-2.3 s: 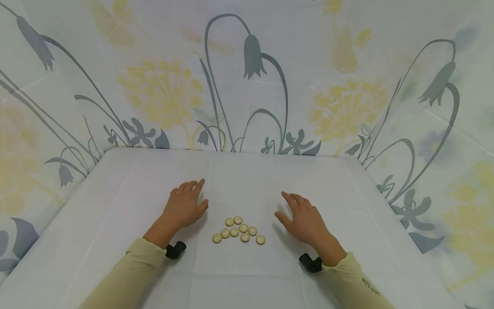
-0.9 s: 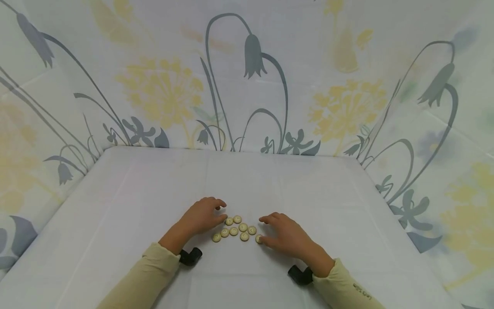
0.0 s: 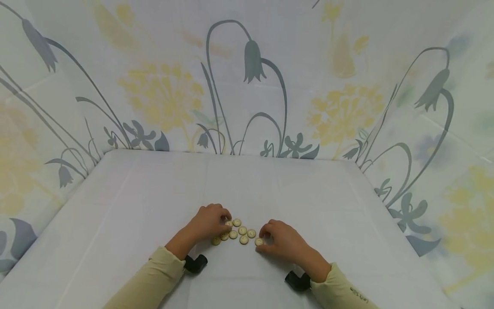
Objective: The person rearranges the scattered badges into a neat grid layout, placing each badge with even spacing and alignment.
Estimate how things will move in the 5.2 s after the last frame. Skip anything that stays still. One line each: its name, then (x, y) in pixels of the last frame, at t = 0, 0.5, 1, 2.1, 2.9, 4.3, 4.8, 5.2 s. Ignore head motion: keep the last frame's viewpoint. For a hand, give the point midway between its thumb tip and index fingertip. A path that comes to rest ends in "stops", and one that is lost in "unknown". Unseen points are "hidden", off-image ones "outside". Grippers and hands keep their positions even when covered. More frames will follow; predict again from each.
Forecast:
round cream badge: (228, 223) (229, 223) (226, 219) (202, 196) (192, 189) (180, 187) stops
left hand: (233, 225) (233, 224) (231, 219) (207, 195) (196, 188) (183, 186) stops

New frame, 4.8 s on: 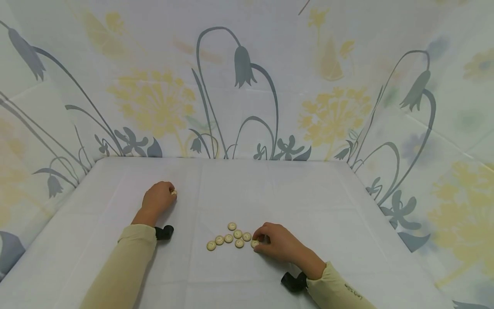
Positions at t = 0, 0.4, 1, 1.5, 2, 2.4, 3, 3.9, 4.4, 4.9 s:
left hand: (177, 192) (177, 192) (187, 195) (200, 202) (209, 208) (216, 213) (226, 219) (234, 225) stops

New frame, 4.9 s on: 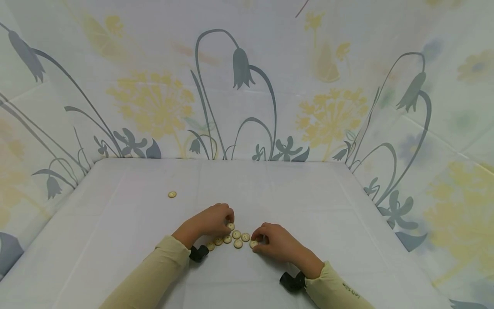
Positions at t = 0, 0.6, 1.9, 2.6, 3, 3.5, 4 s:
round cream badge: (231, 226) (227, 219) (211, 205) (201, 202) (196, 200) (192, 197) (188, 196)
left hand: (233, 227) (231, 219) (215, 206) (206, 201) (201, 200) (198, 198) (193, 196)

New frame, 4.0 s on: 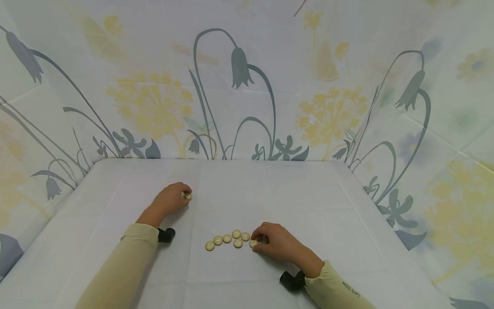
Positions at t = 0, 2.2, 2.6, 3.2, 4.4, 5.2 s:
left hand: (192, 196) (186, 194) (185, 194) (187, 192) (202, 200) (211, 214)

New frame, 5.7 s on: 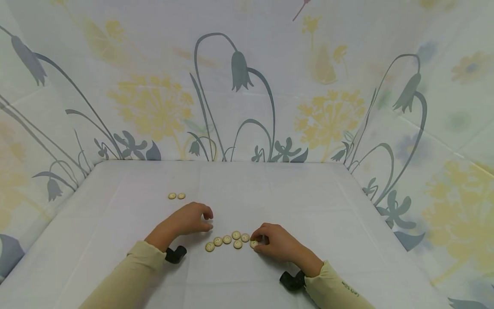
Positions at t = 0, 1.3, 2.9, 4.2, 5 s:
round cream badge: (218, 241) (218, 241) (218, 240) (213, 224) (205, 214)
left hand: (214, 223) (222, 239) (221, 239) (217, 225) (210, 214)

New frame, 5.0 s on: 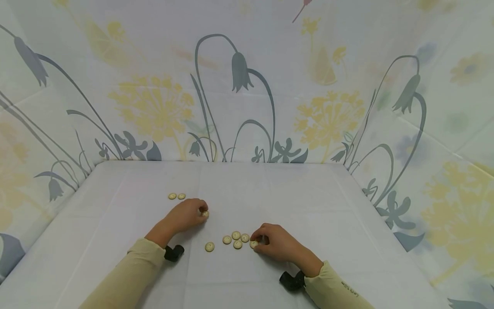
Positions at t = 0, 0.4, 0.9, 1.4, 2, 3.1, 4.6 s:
round cream badge: (205, 214) (201, 211) (198, 206) (195, 201) (192, 197) stops
left hand: (210, 214) (206, 210) (203, 205) (200, 200) (197, 197) (196, 196) (200, 199)

